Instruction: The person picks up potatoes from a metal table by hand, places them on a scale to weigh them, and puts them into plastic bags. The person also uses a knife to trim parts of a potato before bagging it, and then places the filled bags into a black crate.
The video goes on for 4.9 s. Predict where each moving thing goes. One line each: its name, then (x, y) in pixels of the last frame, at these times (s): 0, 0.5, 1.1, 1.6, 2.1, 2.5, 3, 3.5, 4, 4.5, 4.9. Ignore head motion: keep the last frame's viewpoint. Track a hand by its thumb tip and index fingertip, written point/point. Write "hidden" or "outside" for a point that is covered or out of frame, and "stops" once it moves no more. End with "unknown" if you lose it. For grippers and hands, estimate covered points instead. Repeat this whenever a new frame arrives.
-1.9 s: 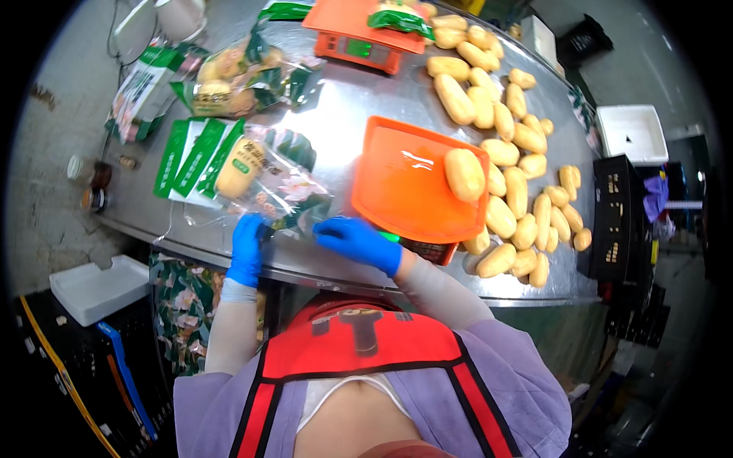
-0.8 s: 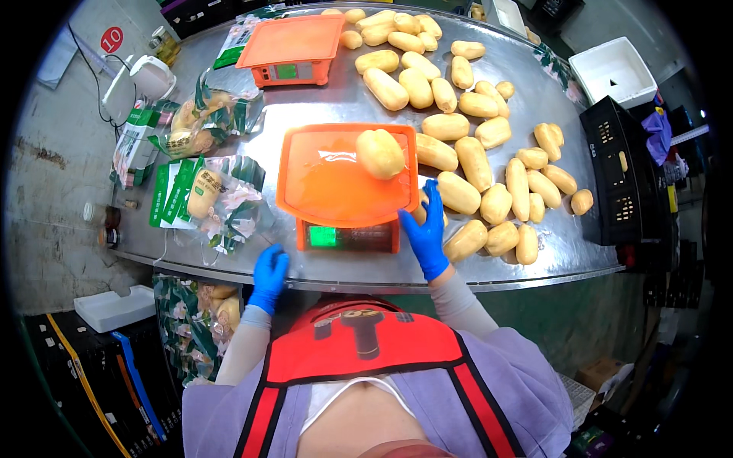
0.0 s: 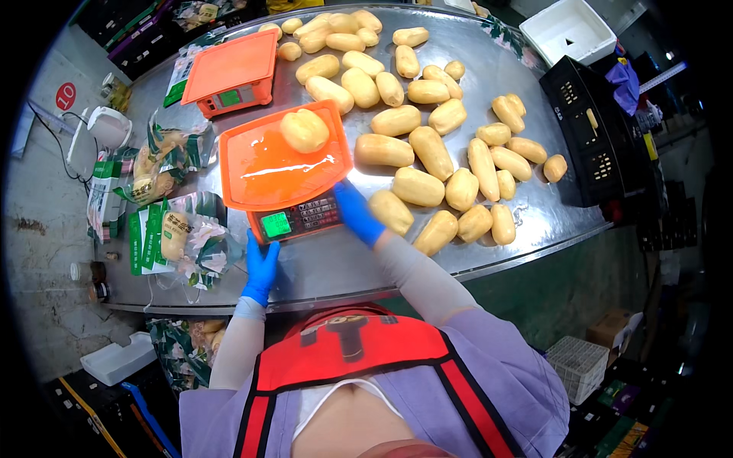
plump oval potato: (305, 131) (305, 131) (305, 131) (305, 131) (305, 131) (305, 131) (305, 131) (305, 131) (296, 132) (403, 121) (451, 155)
large thick pale potato: (447, 116) (447, 116) (447, 116) (447, 116) (447, 116) (447, 116) (458, 117) (334, 158) (270, 169) stops
left hand: (275, 244)/(249, 228) (269, 286)/(252, 268) (269, 286)/(254, 269) (266, 286)/(252, 270) (271, 285)/(256, 269) stops
right hand: (332, 188)/(334, 175) (418, 180)/(429, 168) (468, 170)/(468, 163) (415, 241)/(442, 220) (435, 204)/(458, 186) (455, 115)/(476, 119) (469, 112)/(459, 113) (344, 185)/(349, 138) (277, 170)/(283, 130) (409, 130)/(413, 116) (462, 162)/(456, 150)

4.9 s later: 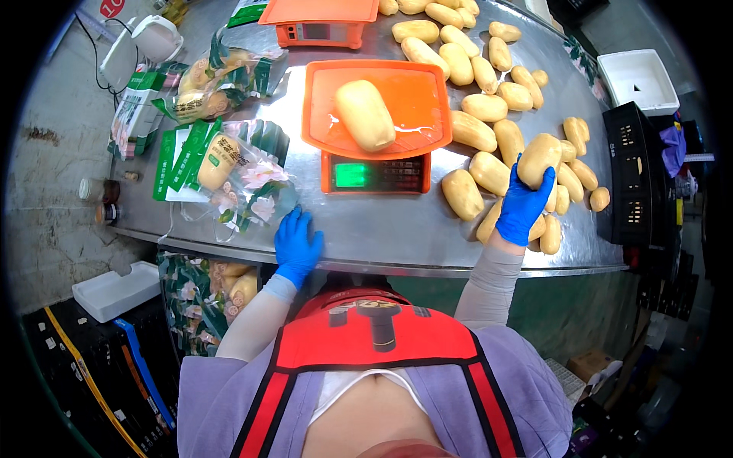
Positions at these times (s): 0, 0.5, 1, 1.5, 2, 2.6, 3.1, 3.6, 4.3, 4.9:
plump oval potato: (538, 160) (560, 189) (524, 177) stops
large thick pale potato: (364, 114) (364, 114) (364, 114) (364, 114) (364, 114) (364, 114) (359, 110) (524, 59) (364, 105) (357, 118)
blemished oval potato: (462, 195) (462, 195) (462, 195) (461, 188) (414, 106) (419, 110) stops
right hand: (551, 171)/(542, 157) (574, 209)/(559, 172) (509, 180)/(541, 172) (449, 200)/(476, 175) (401, 125)/(430, 91) (482, 130)/(495, 116) (352, 145)/(364, 105) (549, 123)/(515, 65) (371, 128)/(387, 103) (382, 149)/(397, 116)

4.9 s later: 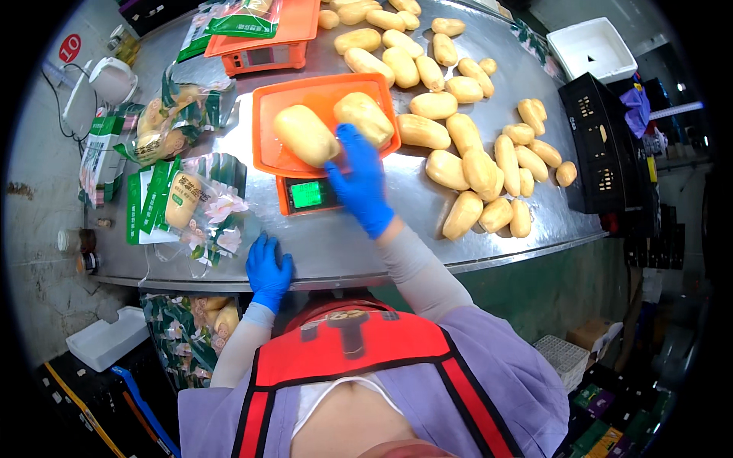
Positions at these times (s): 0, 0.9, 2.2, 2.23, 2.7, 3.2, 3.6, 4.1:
plump oval potato: (480, 171) (365, 220) (270, 243) (265, 242) (230, 213) (193, 225) (158, 285) (170, 412)
green floral plastic bag containing potato: (200, 211) (200, 211) (201, 210) (200, 209) (204, 209) (188, 219) (142, 272) (177, 411)
empty green floral plastic bag: hidden hidden hidden hidden hidden hidden (176, 260) (191, 242)
left hand: (288, 258)/(274, 239) (303, 245)/(295, 226) (231, 258)/(236, 257) (228, 256)/(234, 255) (241, 249)/(247, 251) (228, 252)/(238, 247) (131, 314)/(134, 286) (187, 449)/(178, 437)
right hand: (333, 165)/(343, 131) (369, 251)/(371, 194) (277, 237)/(273, 233) (272, 237)/(269, 233) (237, 226)/(233, 227) (209, 239)/(207, 231) (194, 241)/(182, 198) (238, 292)/(230, 283)

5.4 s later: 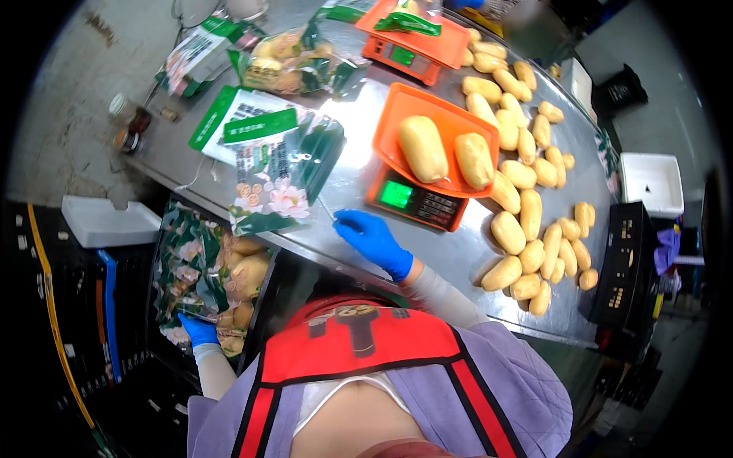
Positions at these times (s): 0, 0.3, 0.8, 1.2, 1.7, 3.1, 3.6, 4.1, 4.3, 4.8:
blemished oval potato: (474, 160) (467, 152) (500, 211) (469, 234) stops
green floral plastic bag containing potato: (212, 298) (217, 273) hidden hidden hidden hidden hidden hidden hidden hidden
left hand: (180, 308)/(189, 295) (186, 236)/(171, 230) (330, 224)/(329, 201) (338, 239)/(341, 218) (338, 237)/(340, 220) (342, 237)/(343, 221) (345, 236)/(347, 222) (343, 236)/(343, 221) stops
right hand: (338, 233)/(336, 219) (456, 163)/(486, 141) (499, 218)/(507, 203) (452, 239)/(483, 230) (477, 251)/(499, 248) unknown

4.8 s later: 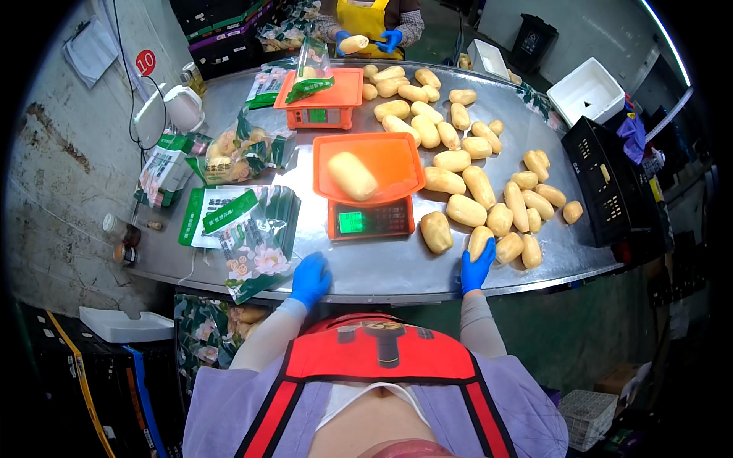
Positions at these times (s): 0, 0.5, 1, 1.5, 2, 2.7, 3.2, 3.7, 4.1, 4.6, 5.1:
long pale potato: (448, 135) (448, 135) (448, 135) (448, 135) (448, 135) (448, 135) (448, 135) (446, 134) (450, 142) (388, 158) (379, 171)

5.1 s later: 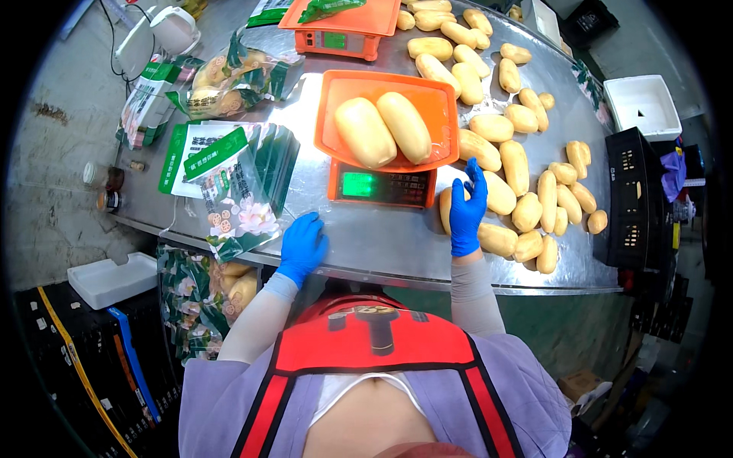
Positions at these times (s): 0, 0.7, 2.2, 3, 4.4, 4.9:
long pale potato: (404, 127) (404, 127) (488, 187) (473, 186) stops
left hand: (325, 239)/(320, 223) (335, 215)/(326, 184) (325, 247)/(322, 225) unknown
right hand: (454, 182)/(471, 161) (417, 209)/(437, 178) (506, 210)/(492, 193) (488, 210)/(505, 198) (448, 155)/(461, 135) (411, 195)/(421, 171)

